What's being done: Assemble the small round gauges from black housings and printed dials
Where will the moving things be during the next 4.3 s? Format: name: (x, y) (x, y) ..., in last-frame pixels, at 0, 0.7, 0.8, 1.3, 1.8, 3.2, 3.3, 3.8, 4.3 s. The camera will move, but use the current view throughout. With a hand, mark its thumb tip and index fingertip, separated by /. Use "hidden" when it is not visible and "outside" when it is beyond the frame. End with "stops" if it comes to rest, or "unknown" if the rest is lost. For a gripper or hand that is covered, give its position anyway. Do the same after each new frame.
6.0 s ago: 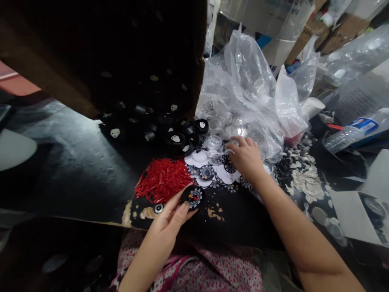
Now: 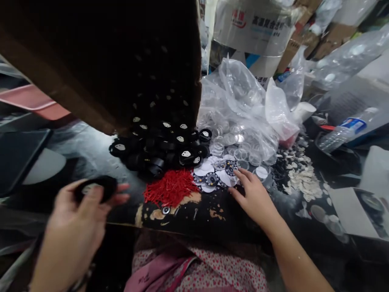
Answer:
black round gauge housing: (96, 191) (194, 197) (192, 199) (188, 200) (197, 209) (169, 201) (178, 198) (187, 200) (187, 207)
printed round dial: hidden hidden (208, 183) (210, 199) (198, 211) (170, 201) (178, 197) (188, 201) hidden
left hand: (123, 185)/(118, 167) (188, 194)/(195, 187) (182, 196)/(192, 189) (181, 198)/(190, 191) (200, 216)/(200, 199) (175, 200)/(173, 190) (181, 200)/(177, 188) (190, 205)/(189, 196) (190, 214)/(189, 201)
right hand: (231, 187)/(232, 172) (219, 193)/(217, 180) (210, 192)/(210, 175) (211, 192)/(207, 192) (203, 205)/(204, 200) (198, 200)/(197, 204) (195, 202)/(195, 207) (196, 204)/(194, 210) (197, 210)/(199, 221)

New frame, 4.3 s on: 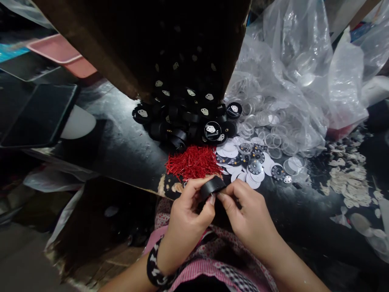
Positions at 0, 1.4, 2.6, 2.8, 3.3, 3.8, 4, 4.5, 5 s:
black round gauge housing: (211, 187) (222, 182) (179, 221) hidden hidden hidden hidden hidden hidden
black round gauge housing: (142, 114) (142, 114) (142, 114) (142, 114) (142, 114) (155, 159) (197, 182) (216, 179) (224, 179)
printed round dial: hidden hidden hidden hidden hidden hidden (256, 165) (234, 186) (227, 179)
left hand: (214, 195)/(214, 181) (224, 185)/(224, 174) (180, 222)/(186, 205) (138, 212)/(137, 196) (137, 116)/(131, 110) (151, 152)/(154, 145) (196, 182)/(197, 174) (206, 171)/(218, 164) (224, 183)/(225, 168)
right hand: (223, 193)/(225, 205) (275, 146)/(271, 137) (234, 185)/(231, 190) (235, 184)/(237, 194) (232, 191)/(233, 201) (257, 175)/(256, 167) (253, 167)/(253, 157) (236, 183)/(230, 173) (238, 179)/(234, 173)

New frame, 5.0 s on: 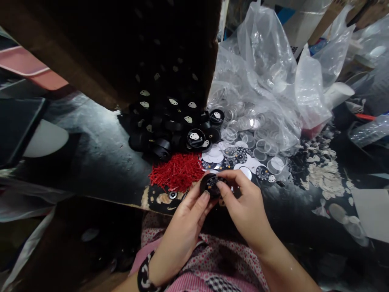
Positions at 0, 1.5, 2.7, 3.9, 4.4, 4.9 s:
black round gauge housing: (210, 185) (183, 190) hidden (205, 189) (211, 189) (211, 188)
printed round dial: (212, 184) (182, 190) hidden (206, 189) (213, 189) (211, 188)
small red gauge needle: hidden (201, 188) (206, 193) (206, 191) (213, 188) (210, 187)
clear plastic gauge cover: hidden hidden hidden hidden (264, 152) (227, 183)
left hand: (209, 189)/(210, 174) (182, 191)/(187, 183) unknown
right hand: (223, 184)/(218, 178) (204, 187)/(205, 190) (210, 192)/(209, 195) (211, 193)/(207, 193) (253, 155)/(252, 151) (238, 175)/(229, 166)

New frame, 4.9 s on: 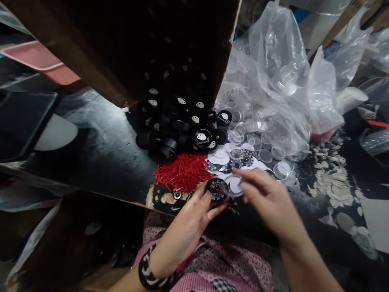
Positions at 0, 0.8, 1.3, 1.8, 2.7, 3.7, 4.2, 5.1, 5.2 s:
black round gauge housing: (216, 191) (209, 206) hidden hidden hidden hidden hidden hidden hidden
black round gauge housing: (202, 139) (202, 139) (202, 139) (202, 139) (205, 138) (198, 201) (205, 204) (214, 204) (214, 207)
printed round dial: hidden hidden hidden hidden hidden (259, 171) (231, 195) (216, 209) (214, 210)
left hand: (212, 190)/(219, 181) (220, 212)/(224, 196) unknown
right hand: (246, 179)/(236, 169) (211, 190)/(220, 203) (226, 202)/(226, 205) (279, 174)/(288, 162) (250, 188)/(243, 181) (265, 176)/(259, 171) (229, 202)/(224, 196) (224, 202)/(227, 200) (222, 207)/(223, 200)

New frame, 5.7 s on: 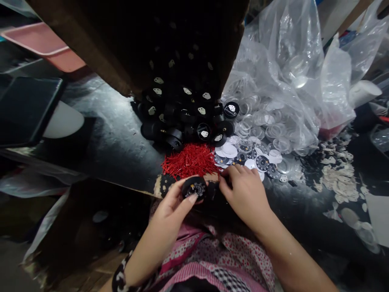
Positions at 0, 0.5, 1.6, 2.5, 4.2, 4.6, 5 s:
black round gauge housing: (194, 189) (204, 181) (216, 181) (217, 181) (229, 196) (232, 195) (198, 215)
printed round dial: (195, 190) (204, 181) (219, 183) (219, 182) hidden hidden hidden
left hand: (195, 190)/(196, 177) (204, 183)/(209, 175) (220, 188)/(218, 179) (219, 189)/(217, 172) (240, 201)/(242, 181) (240, 201)/(242, 185) (193, 218)/(196, 201)
right hand: (222, 175)/(224, 179) (223, 182)/(223, 186) (227, 189)/(226, 195) (227, 186)/(221, 186) unknown

